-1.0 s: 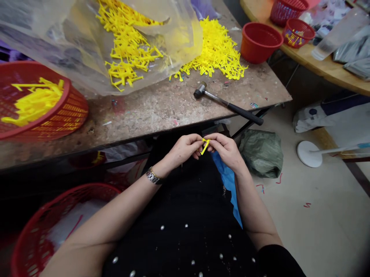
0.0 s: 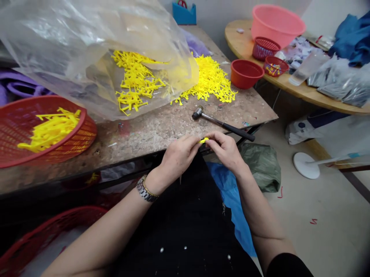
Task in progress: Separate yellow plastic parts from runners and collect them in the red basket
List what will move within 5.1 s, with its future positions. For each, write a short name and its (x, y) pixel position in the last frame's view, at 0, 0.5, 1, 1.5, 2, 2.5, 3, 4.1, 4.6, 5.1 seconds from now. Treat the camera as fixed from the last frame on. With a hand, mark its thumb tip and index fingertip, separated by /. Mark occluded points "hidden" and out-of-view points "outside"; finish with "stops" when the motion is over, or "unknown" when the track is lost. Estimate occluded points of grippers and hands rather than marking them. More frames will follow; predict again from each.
small hammer with black handle: (223, 125) (221, 123) (224, 120) (226, 131) (225, 135) (237, 126) (228, 131) (229, 124) (225, 122) (229, 126)
yellow plastic hinged piece: (204, 141) (201, 127) (201, 121) (203, 120) (203, 122) (203, 121) (202, 122) (197, 122) (195, 124) (197, 130)
left hand: (200, 143)/(201, 146) (197, 126)/(198, 128) (197, 120)/(197, 126) (197, 119)/(198, 125) (198, 121)/(199, 125) (199, 121)/(199, 126) (198, 121)/(198, 125) (194, 120)/(193, 127) (191, 124)/(191, 129) (190, 132)/(195, 132)
right hand: (207, 140)/(202, 141) (221, 126)/(220, 124) (226, 122)/(223, 123) (225, 134)/(221, 130) (225, 137)/(219, 132) (235, 131)/(228, 120) (229, 134)/(223, 126) (229, 127)/(227, 120) (222, 122)/(219, 118) (202, 132)/(197, 132)

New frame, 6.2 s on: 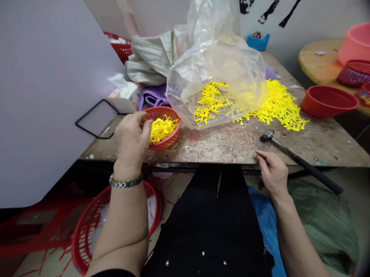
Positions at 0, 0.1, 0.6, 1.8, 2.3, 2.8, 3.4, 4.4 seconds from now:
yellow plastic bent arm: hidden hidden (210, 117) (245, 149) (247, 164) (250, 164) (255, 160) (270, 147)
left hand: (151, 120)/(152, 117) (155, 121)/(157, 117) (208, 121)/(210, 120) (238, 144)/(239, 146) (245, 162)/(247, 162) (250, 163)/(248, 164) (250, 158)/(249, 161) (266, 116)/(265, 118)
right hand: (258, 157)/(254, 153) (258, 157)/(253, 153) (257, 158)/(253, 154) (259, 157)/(254, 151) (248, 161)/(243, 159) (251, 163)/(249, 157) (259, 159)/(255, 159) (274, 149)/(268, 146)

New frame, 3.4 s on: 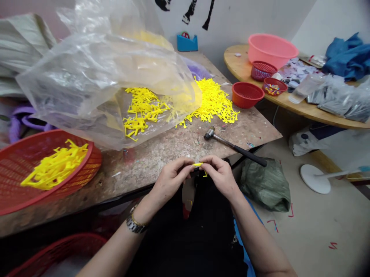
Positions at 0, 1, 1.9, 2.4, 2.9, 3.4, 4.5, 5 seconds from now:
yellow plastic bent arm: (199, 166) (211, 147) (211, 148) (211, 148) (210, 149) (210, 149) (213, 146) (208, 161)
yellow plastic knobbed rod: hidden hidden hidden hidden hidden hidden (193, 148) (199, 163)
left hand: (193, 165)/(195, 168) (206, 116)/(207, 117) (189, 139)/(189, 143) (192, 136)/(191, 138) (188, 133)/(187, 135) (185, 130)/(184, 133) (199, 151)/(194, 149) (202, 168)/(199, 163)
right hand: (202, 164)/(199, 165) (214, 148)/(209, 147) (214, 150)/(210, 148) (215, 150)/(210, 148) (214, 150)/(210, 149) (214, 150)/(210, 149) (215, 147)/(212, 146) (208, 159)/(207, 157)

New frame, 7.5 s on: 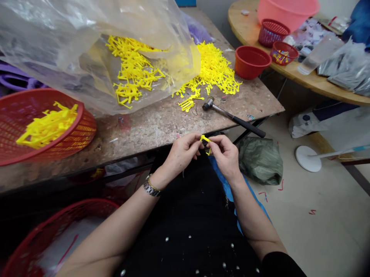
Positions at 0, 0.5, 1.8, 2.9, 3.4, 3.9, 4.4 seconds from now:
yellow plastic bent arm: (208, 142) (207, 142) (211, 145) (208, 145) (205, 132) (201, 118) (200, 122)
yellow plastic knobbed rod: (202, 138) (203, 138) (207, 141) (205, 141) (202, 134) (198, 118) (198, 119)
left hand: (201, 143)/(206, 144) (200, 143)/(205, 144) (202, 144)/(207, 148) (206, 144)/(207, 147) (193, 129)/(197, 128) (198, 121)/(198, 119) (194, 120)/(196, 123)
right hand: (210, 143)/(208, 141) (209, 143)/(207, 142) (213, 144)/(212, 144) (210, 145)/(204, 140) (210, 131)/(205, 128) (203, 118)/(200, 118) (220, 117)/(215, 111)

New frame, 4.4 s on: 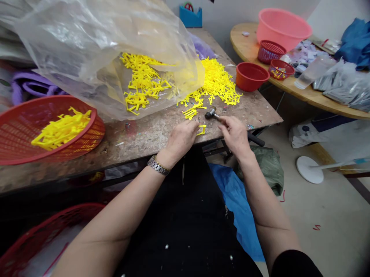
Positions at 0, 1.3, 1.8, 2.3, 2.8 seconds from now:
small hammer with black handle: (233, 126) (226, 144) (228, 142) (227, 143) (233, 140)
right hand: (221, 126)/(217, 119) (226, 145)/(219, 140) (230, 145)/(223, 136) (227, 145)/(219, 139) (232, 142)/(226, 135)

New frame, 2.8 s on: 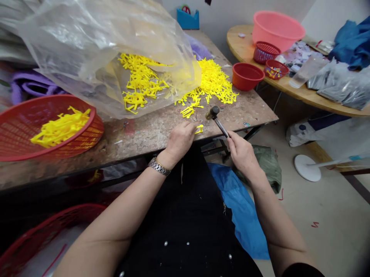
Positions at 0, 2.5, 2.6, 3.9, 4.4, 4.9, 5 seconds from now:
small hammer with black handle: (228, 137) (239, 126) stops
left hand: (194, 129)/(195, 133) (68, 108)/(75, 102) (80, 108)/(87, 104) (190, 127)/(195, 131) (160, 91)/(164, 95) (161, 90)/(162, 90) (160, 90)/(162, 91)
right hand: (228, 139)/(221, 133) (193, 113)/(191, 115) (193, 113)/(191, 115) (194, 123)/(194, 125) (200, 122)/(199, 123) (198, 128)/(196, 128) (198, 128)/(196, 128)

